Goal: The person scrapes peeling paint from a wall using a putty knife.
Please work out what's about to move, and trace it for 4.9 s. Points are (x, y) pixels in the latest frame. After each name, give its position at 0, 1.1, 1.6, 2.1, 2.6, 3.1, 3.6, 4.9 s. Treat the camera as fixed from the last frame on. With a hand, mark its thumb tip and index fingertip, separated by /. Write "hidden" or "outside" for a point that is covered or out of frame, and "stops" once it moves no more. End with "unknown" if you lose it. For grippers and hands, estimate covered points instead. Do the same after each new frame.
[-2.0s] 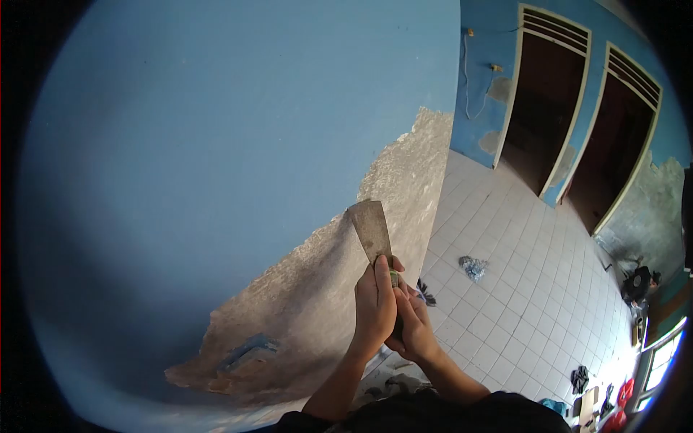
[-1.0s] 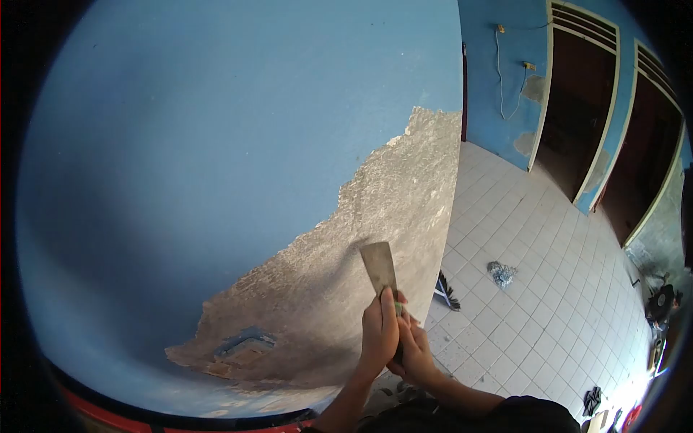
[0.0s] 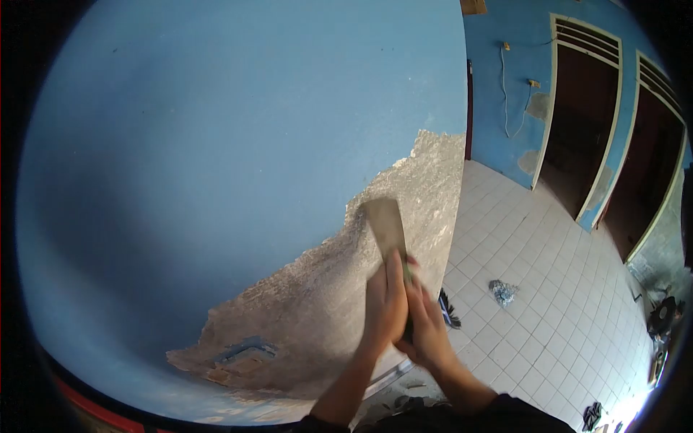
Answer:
putty knife with green and black handle: (395, 255) (407, 234) (394, 268) (376, 288) (373, 268) (367, 279) (356, 292) (375, 264)
left hand: (398, 249)/(417, 262) (408, 235)/(426, 253) (392, 261)/(415, 279) (377, 283)/(397, 298) (372, 271)/(395, 288) (363, 281)/(385, 300) (350, 295)/(372, 314) (377, 268)/(395, 282)
right hand: (414, 287)/(397, 276) (427, 279)/(404, 268) (410, 293)/(390, 284) (393, 315)/(380, 303) (389, 309)/(377, 297) (378, 319)/(359, 320) (366, 334)/(346, 333) (390, 309)/(358, 296)

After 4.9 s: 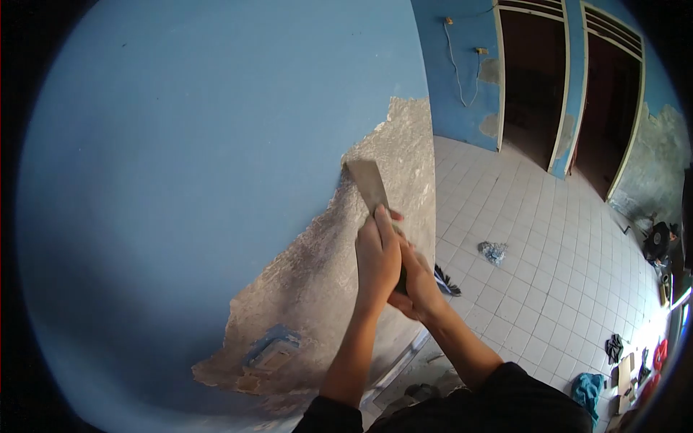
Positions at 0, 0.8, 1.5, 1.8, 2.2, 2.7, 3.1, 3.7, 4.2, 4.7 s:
putty knife with green and black handle: (380, 212) (375, 183) (373, 246) (381, 237) (477, 359) (494, 371) (472, 360) (396, 307) (365, 259) (376, 270)
left hand: (383, 214)/(401, 227) (375, 189)/(393, 204) (372, 235)/(394, 249) (380, 237)/(401, 247) (379, 359)/(385, 361) (394, 385)/(394, 376) (381, 372)/(378, 364) (397, 314)/(406, 298) (363, 265)/(385, 268) (371, 270)/(389, 274)
right hand: (403, 249)/(371, 247) (397, 225)/(365, 225) (392, 259)/(373, 258) (400, 266)/(384, 282) (478, 367)/(487, 363) (497, 383)/(500, 378) (472, 366)/(474, 370) (413, 331)/(397, 339) (387, 282)/(370, 291) (402, 280)/(374, 298)

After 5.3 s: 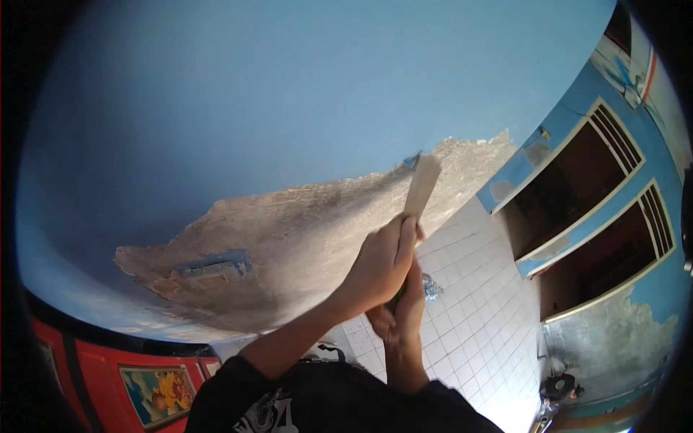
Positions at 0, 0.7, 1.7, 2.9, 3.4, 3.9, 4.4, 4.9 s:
putty knife with green and black handle: (410, 219) (401, 256) (423, 201) (404, 247) (421, 213) (426, 213) (394, 231) (414, 223)
left hand: (410, 230)/(417, 247) (404, 259)/(408, 273) (431, 213)/(430, 228) (411, 240)/(414, 256) (423, 218)/(423, 237) (428, 219)/(428, 235) (394, 240)/(400, 257) (416, 236)/(418, 255)
right hand: (417, 265)/(387, 260) (414, 279)/(377, 279) (429, 244)/(399, 238) (417, 260)/(379, 253) (421, 258)/(391, 257) (429, 251)/(390, 261) (397, 274)/(367, 259) (407, 273)/(377, 266)

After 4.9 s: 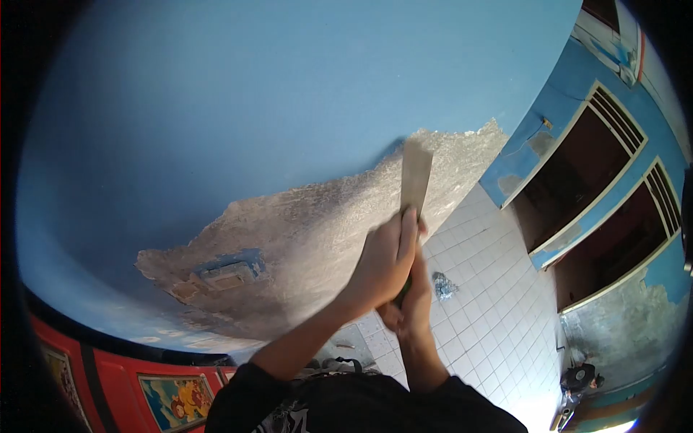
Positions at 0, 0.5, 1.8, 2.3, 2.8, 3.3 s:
putty knife with green and black handle: (410, 211) (375, 264) (384, 219) (381, 230) (380, 231) (379, 249)
left hand: (411, 222)/(416, 240) (378, 257)/(388, 271) (390, 220)/(397, 241) (381, 232)/(393, 253) (383, 235)/(393, 256) (382, 243)/(390, 267)
right hand: (408, 259)/(380, 254) (391, 286)/(367, 277) (398, 250)/(360, 245) (393, 265)/(362, 272) (385, 282)/(359, 274) (381, 280)/(358, 268)

